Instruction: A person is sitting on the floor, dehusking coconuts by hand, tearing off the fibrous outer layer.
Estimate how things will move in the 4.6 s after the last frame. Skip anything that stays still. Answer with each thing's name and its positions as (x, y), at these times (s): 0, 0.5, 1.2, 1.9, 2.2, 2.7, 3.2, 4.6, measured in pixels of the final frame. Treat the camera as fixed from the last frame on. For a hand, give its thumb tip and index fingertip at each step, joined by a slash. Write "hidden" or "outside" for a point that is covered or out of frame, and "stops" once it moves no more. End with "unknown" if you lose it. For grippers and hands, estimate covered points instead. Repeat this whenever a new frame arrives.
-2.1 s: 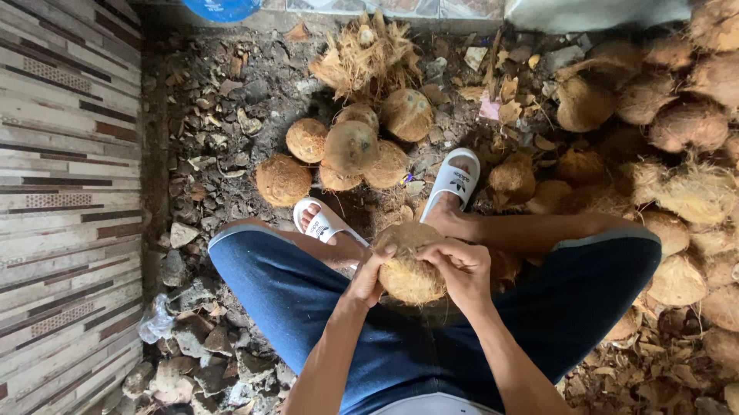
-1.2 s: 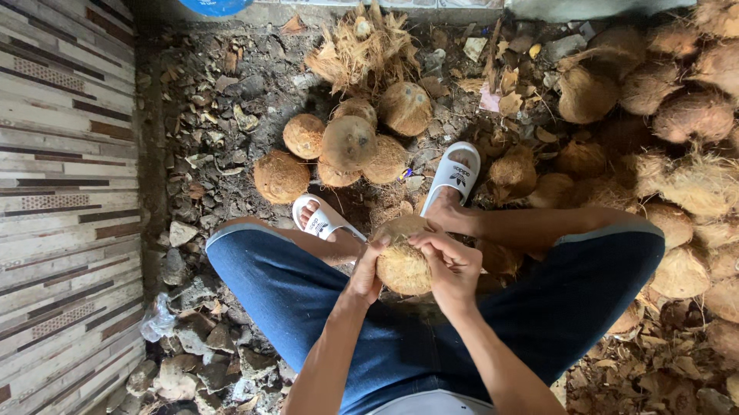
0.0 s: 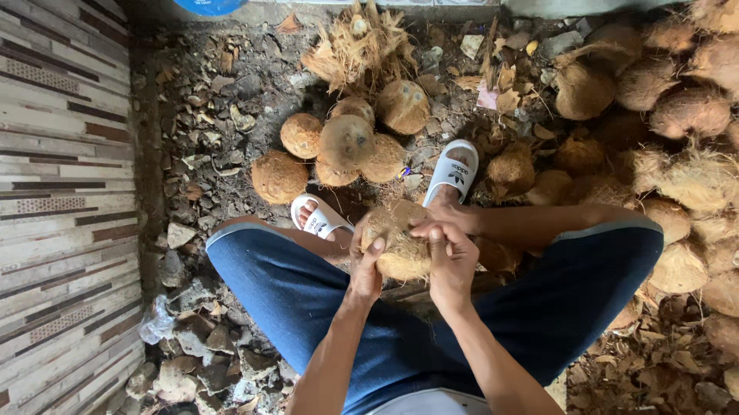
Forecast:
brown fibrous coconut: (397, 241) (401, 243) (397, 239) (409, 247) (413, 250) (413, 254) (406, 248) (416, 257)
left hand: (384, 245)/(375, 215) (388, 246)/(379, 216) (378, 241)/(372, 212) (386, 245)/(385, 218) (377, 240)/(392, 214) (395, 246)/(397, 222) (384, 239)/(391, 215) (387, 240)/(403, 230)
right hand: (433, 228)/(418, 242) (431, 243)/(420, 255) (416, 265)/(408, 243) (446, 237)/(434, 245) (435, 252)/(425, 255) (439, 248)/(426, 255) (449, 222)/(428, 240) (450, 241)/(452, 252)

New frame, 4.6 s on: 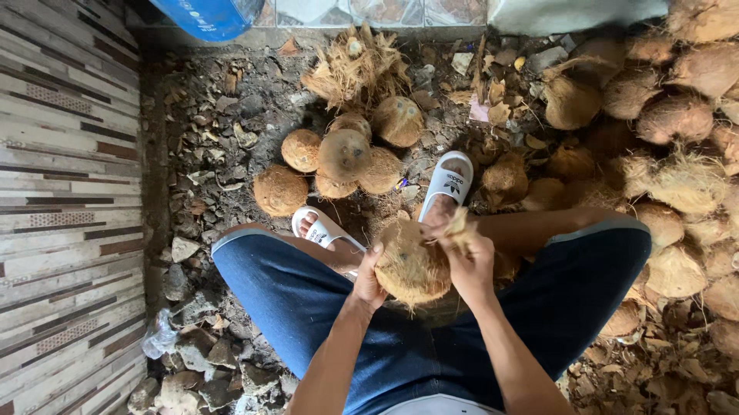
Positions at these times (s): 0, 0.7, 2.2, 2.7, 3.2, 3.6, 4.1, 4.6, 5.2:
brown fibrous coconut: (412, 263) (412, 265) (412, 267) (416, 270) (414, 270) (411, 258) (423, 276) (415, 264) (420, 259)
tuft of coconut husk fiber: (457, 227) (472, 220) (497, 210) (464, 195) (473, 215) (484, 226) (474, 214) (460, 227) hidden
left hand: (383, 246)/(400, 238) (382, 243)/(395, 232) (380, 249)/(400, 242) (387, 256)/(398, 239) (383, 249)/(403, 239) (378, 245)/(396, 239) (398, 259)/(411, 234) (387, 254)/(396, 228) (396, 243)/(401, 221)
right hand: (443, 244)/(446, 255) (431, 236)/(430, 231) (439, 224)/(427, 229) (457, 223)/(438, 228) (467, 208)/(454, 211) (502, 206)/(491, 201) (489, 202)/(477, 197) (469, 222)/(464, 220) (423, 212)/(410, 214)

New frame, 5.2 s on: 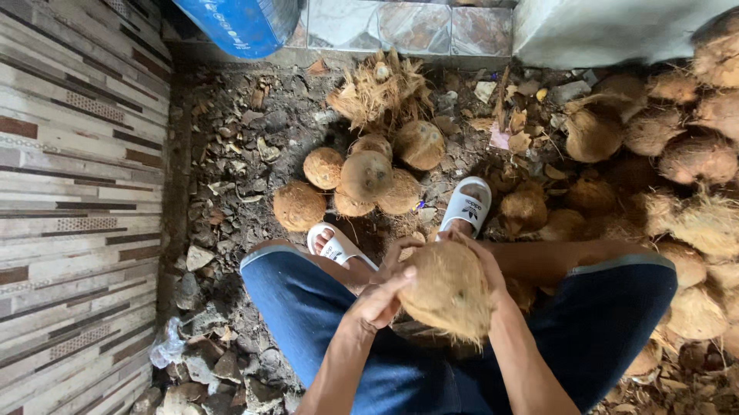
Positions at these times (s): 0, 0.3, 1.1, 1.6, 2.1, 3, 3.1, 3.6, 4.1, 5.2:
brown fibrous coconut: (445, 289) (426, 253) hidden hidden hidden (390, 212) (396, 213) (423, 271) (438, 306) (434, 311)
left hand: (423, 272)/(426, 248) (415, 239)/(395, 227) unknown
right hand: (449, 241)/(434, 242) (439, 205)/(430, 207) (405, 127)/(411, 119) (391, 70)/(411, 65) (372, 113)/(400, 78) (435, 172)/(419, 169) (446, 198)/(426, 188) (476, 285)/(454, 241) (476, 329)/(465, 292) (471, 316)/(463, 303)

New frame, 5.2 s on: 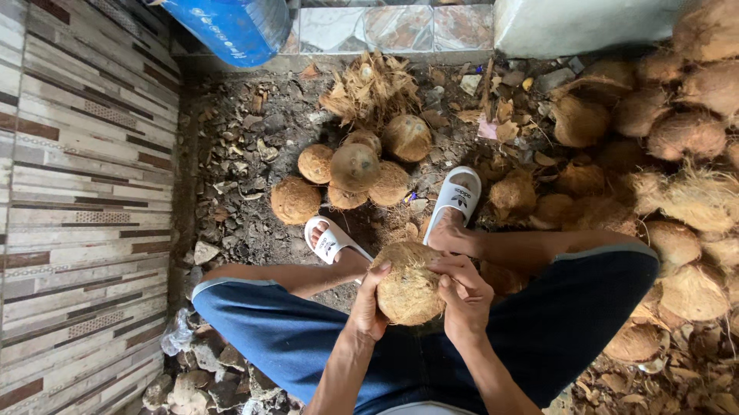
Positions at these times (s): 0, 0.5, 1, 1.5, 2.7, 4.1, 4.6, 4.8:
left hand: (387, 271)/(403, 262) (386, 269)/(408, 262) (394, 274)/(410, 270) (397, 268)/(409, 271) (387, 259)/(400, 261) (380, 260)/(396, 259) (375, 273)/(393, 256) (376, 263)/(387, 252)
right hand: (441, 284)/(434, 274) (437, 298)/(442, 261) (438, 303)/(440, 294) (429, 304)/(432, 297) (431, 281)/(422, 274) (435, 266)/(428, 264) (428, 284)/(422, 263) (426, 268)/(422, 267)

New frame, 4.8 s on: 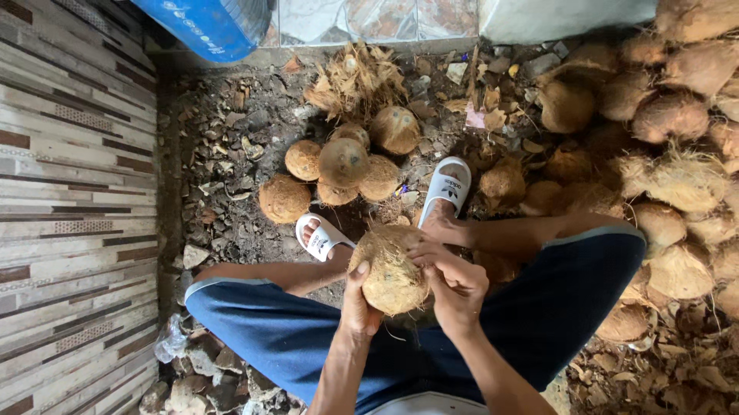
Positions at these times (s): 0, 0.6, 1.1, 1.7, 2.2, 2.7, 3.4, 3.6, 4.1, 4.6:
brown fibrous coconut: (391, 270) (399, 272) (397, 277) (403, 274) (404, 270) (405, 271) (406, 269) (409, 267) (402, 271) (407, 266)
left hand: (369, 260)/(380, 247) (372, 257)/(384, 241) (385, 266)/(373, 245) (384, 269)/(379, 242) (389, 264)/(366, 241) (393, 272)/(379, 238) (398, 274)/(380, 235) (400, 276)/(383, 234) (391, 281)/(380, 236) (397, 277)/(384, 237)
right hand: (419, 264)/(415, 263) (426, 260)/(415, 272) (425, 275)/(412, 284) (439, 268)/(419, 274) (439, 261)/(421, 271) (447, 270)/(430, 271) (445, 259)/(431, 268) (451, 250)/(437, 264) (427, 272)/(420, 267) (453, 250)/(436, 262)

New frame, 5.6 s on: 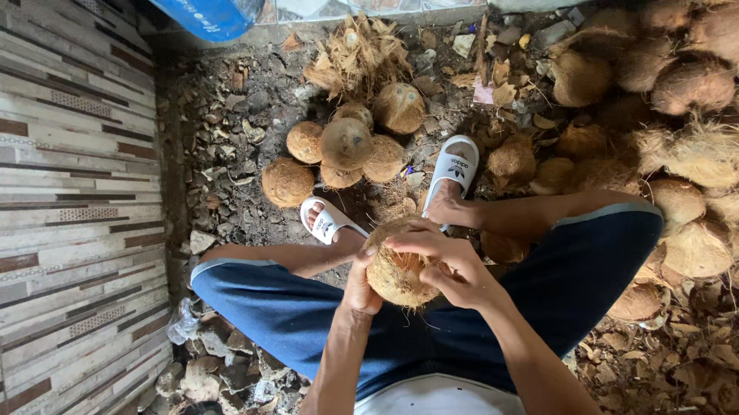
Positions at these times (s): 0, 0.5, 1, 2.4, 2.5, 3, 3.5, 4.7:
brown fibrous coconut: (404, 262) (408, 256) (401, 244) (398, 266) (399, 268) (404, 272) (395, 252) (415, 256)
left hand: (379, 246)/(397, 224) (388, 245)/(394, 219) (381, 254)/(369, 213) (386, 280)/(378, 231) (382, 276)/(377, 227) (378, 256)/(390, 232) (366, 257)/(368, 225) (399, 247)/(377, 228)
right hand: (421, 278)/(393, 253) (467, 237)/(437, 260) (448, 234)/(439, 238) (433, 278)/(463, 311) (435, 279)/(461, 313) (431, 296)/(403, 264) (425, 262)/(410, 238) (457, 245)/(437, 258)

